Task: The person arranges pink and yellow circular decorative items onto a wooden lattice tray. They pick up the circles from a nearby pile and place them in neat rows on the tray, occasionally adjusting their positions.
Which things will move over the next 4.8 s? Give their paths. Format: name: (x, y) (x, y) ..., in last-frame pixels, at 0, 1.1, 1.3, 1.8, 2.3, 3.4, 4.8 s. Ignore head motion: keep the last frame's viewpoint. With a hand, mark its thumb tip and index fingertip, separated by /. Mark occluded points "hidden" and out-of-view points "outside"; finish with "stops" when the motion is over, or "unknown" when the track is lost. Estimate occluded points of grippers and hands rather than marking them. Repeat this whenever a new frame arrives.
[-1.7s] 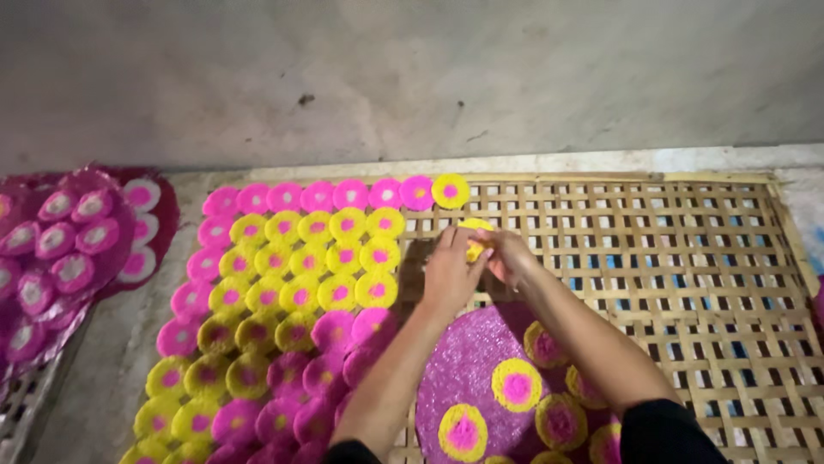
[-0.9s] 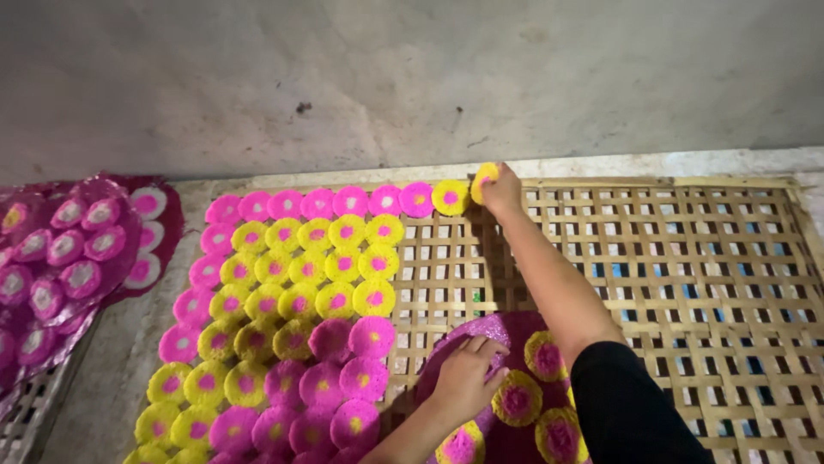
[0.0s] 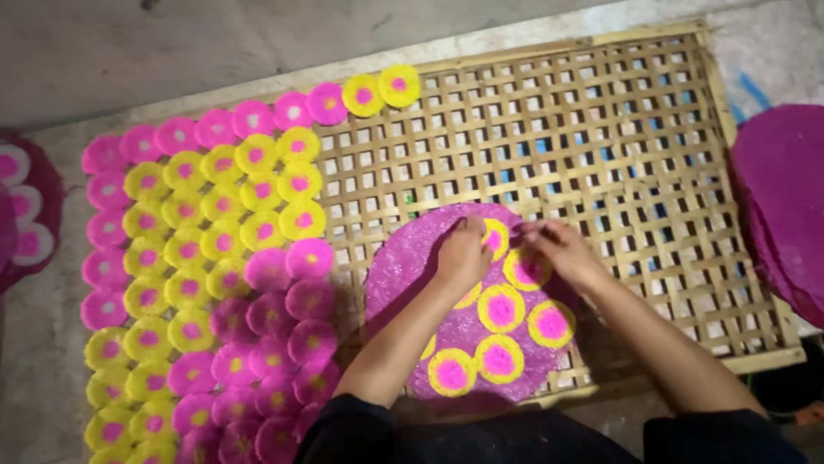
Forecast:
yellow disc with pink center: (491, 240) (415, 72) stops
yellow disc with pink center: (527, 268) (527, 268) (527, 268) (527, 262) (469, 72) (443, 60) (443, 60)
yellow disc with pink center: (467, 294) (467, 294) (467, 294) (467, 294) (467, 294) (461, 284) (311, 123)
yellow disc with pink center: (427, 345) (427, 345) (427, 345) (427, 345) (427, 345) (427, 345) (399, 328)
left hand: (490, 246)/(480, 230) (387, 84)/(388, 71) (436, 159)/(439, 149) (533, 272)/(524, 251) (448, 112)/(449, 75) (462, 292)/(452, 275) (402, 323)/(396, 298)
right hand: (532, 231)/(523, 223) (418, 68)/(430, 43) (454, 97)/(452, 68) (547, 265)/(533, 266) (473, 71)/(470, 62) (486, 281)/(463, 296) (430, 218)/(427, 200)

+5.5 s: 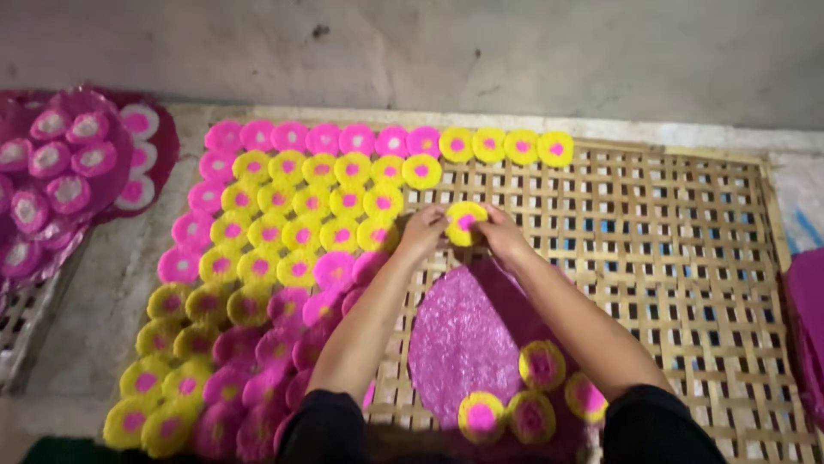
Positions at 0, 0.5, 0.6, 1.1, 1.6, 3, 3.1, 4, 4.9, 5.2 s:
yellow disc with pink center: (466, 223) (453, 177) (450, 178) (459, 170) stops
yellow disc with pink center: (587, 396) (587, 396) (587, 396) (587, 396) (607, 369) (491, 171) stops
yellow disc with pink center: (542, 366) (542, 366) (542, 366) (542, 366) (542, 366) (542, 366) (544, 362) (514, 163) (523, 176) (523, 176)
yellow disc with pink center: (482, 416) (482, 416) (482, 416) (482, 416) (482, 416) (482, 416) (482, 416) (482, 416) (483, 415) (489, 341)
left hand: (450, 216)/(451, 209) (440, 177)/(437, 167) (437, 180)/(434, 168) (572, 356)/(571, 326) (605, 378)/(601, 353) (534, 360)/(537, 333) (536, 361)/(540, 340) (486, 264)/(488, 251) (467, 414)/(471, 386) (483, 350)/(479, 337)
right hand: (470, 225)/(466, 209) (463, 172)/(463, 161) (464, 171)/(460, 156) (606, 298)/(610, 281) (620, 379)/(585, 384) (582, 316)/(585, 301) (585, 348)/(588, 336) (521, 162)/(528, 154) (523, 399)/(515, 400) (513, 342)/(498, 361)

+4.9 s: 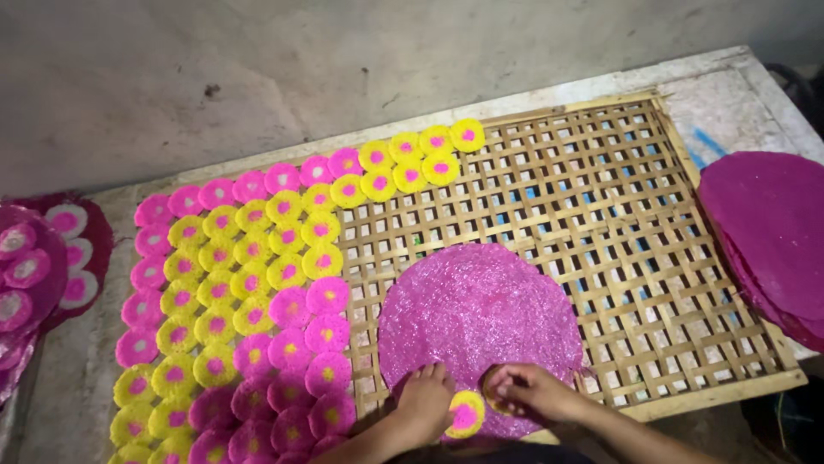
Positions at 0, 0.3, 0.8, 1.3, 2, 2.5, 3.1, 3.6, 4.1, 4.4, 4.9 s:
yellow disc with pink center: (463, 415) (446, 343) (459, 158) (458, 157) (473, 170) stops
yellow disc with pink center: (500, 388) (500, 388) (500, 388) (500, 388) (499, 416) (388, 314) (422, 319) (433, 327) (439, 330) (439, 329) (406, 299)
round magenta plastic sheet: (480, 339) (480, 339) (480, 339) (480, 339) (480, 339) (430, 295) (479, 328) stops
left hand: (451, 417)/(448, 389) (447, 352)/(441, 340) (486, 280)/(483, 261) (484, 313)/(485, 293) (495, 409)/(491, 389) (420, 356)/(402, 325) (427, 365)/(429, 348) (429, 315)/(430, 303) (431, 317)/(431, 306) (440, 331)/(423, 313) (406, 300)/(398, 281)
right hand: (497, 386)/(491, 390) (471, 335)/(463, 357) (461, 151)/(459, 139) (465, 154)/(477, 126) (523, 397)/(513, 408) (407, 302)/(404, 307) (443, 298)/(433, 287) (448, 315)/(449, 307) (451, 311)/(448, 306) (474, 309)/(457, 298) (417, 295)/(414, 284)

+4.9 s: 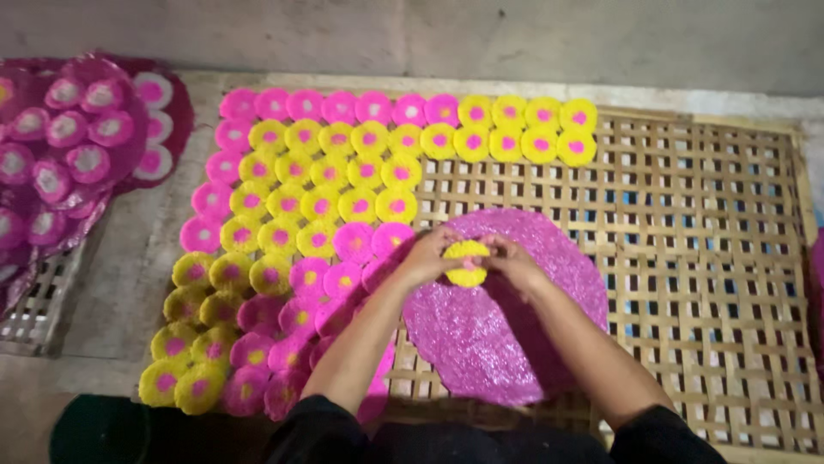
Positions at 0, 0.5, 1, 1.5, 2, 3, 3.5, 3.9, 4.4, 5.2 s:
yellow disc with pink center: (466, 263) (424, 169) (431, 167) stops
round magenta plastic sheet: (506, 305) (506, 305) (496, 291) (633, 246) outside hidden hidden hidden hidden hidden
magenta sheet of pink discs with white centers: (67, 139) (67, 139) (67, 139) (67, 139) (67, 139) (67, 139) (67, 139) (101, 174) (103, 154) outside
left hand: (465, 263)/(461, 242) (408, 165)/(411, 151) (389, 209)/(387, 189) (424, 330)/(421, 307) (494, 429)/(491, 404) outside (13, 400)/(11, 381) (32, 229)/(11, 219) outside outside
right hand: (478, 262)/(477, 250) (431, 163)/(439, 152) (528, 218)/(551, 195) (791, 253)/(798, 252) outside (342, 334)/(347, 322) (179, 223)/(182, 210) (124, 148)/(153, 135) (103, 107)/(120, 109) (36, 251)/(54, 243)

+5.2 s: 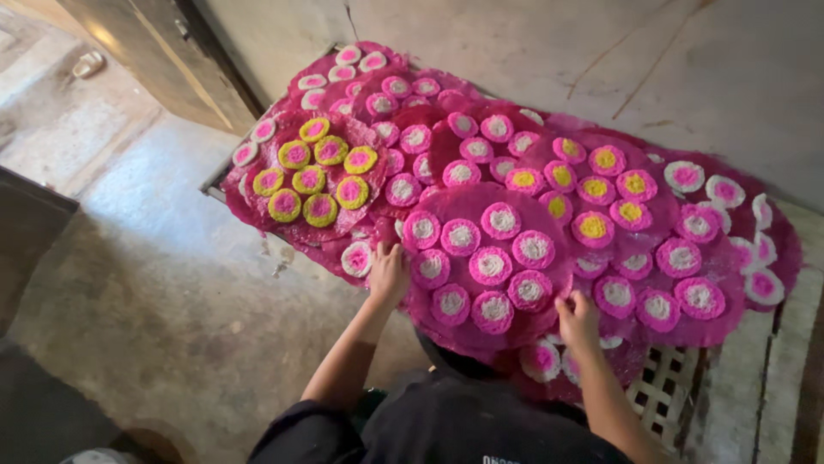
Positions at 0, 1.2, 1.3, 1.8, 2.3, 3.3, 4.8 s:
magenta sheet of pink discs with white centers: (487, 267) (363, 181) (346, 168) (343, 169) (399, 195) outside outside
left hand: (408, 256)/(402, 249) (297, 161)/(298, 153) (282, 156)/(282, 148) (280, 159)/(281, 159) (346, 148)/(350, 147) outside outside
right hand: (556, 299)/(568, 296) (414, 150)/(412, 143) (399, 156)/(406, 158) (401, 165)/(407, 163) (471, 229)/(483, 235) outside outside

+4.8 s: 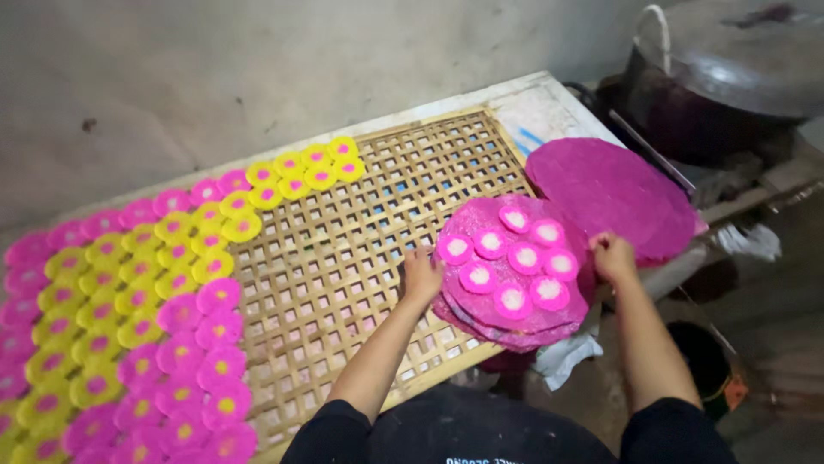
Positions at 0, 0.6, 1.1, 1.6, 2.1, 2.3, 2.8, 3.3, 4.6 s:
magenta sheet of pink discs with white centers: (515, 264) (529, 264) (526, 252) (351, 315) (338, 326) stops
pink disc with white center: (547, 233) (547, 233) (547, 233) (547, 233) (363, 272) (376, 253) (267, 229) (257, 223) (257, 223)
pink disc with white center: (515, 218) (515, 218) (515, 218) (515, 218) (341, 292) (324, 289) (281, 289) (259, 256) (293, 208)
pink disc with white center: (491, 242) (491, 242) (491, 242) (491, 242) (491, 242) (491, 242) (491, 242) (491, 242) (340, 217)
left hand: (440, 262)/(432, 251) (457, 237)/(452, 229) (454, 225)/(451, 218) (262, 345)/(254, 341) (323, 290)/(308, 282) (311, 285)/(300, 280) (274, 287)/(264, 284) (258, 257)/(247, 256) (315, 210)/(309, 204)
right hand: (590, 240)/(588, 239) (596, 243)/(599, 241) (592, 205)/(593, 207) (398, 251)/(400, 239) (358, 284)/(357, 265) (372, 254)/(380, 255) (280, 227)/(280, 218) (280, 232)/(291, 243) (330, 206)/(323, 204)

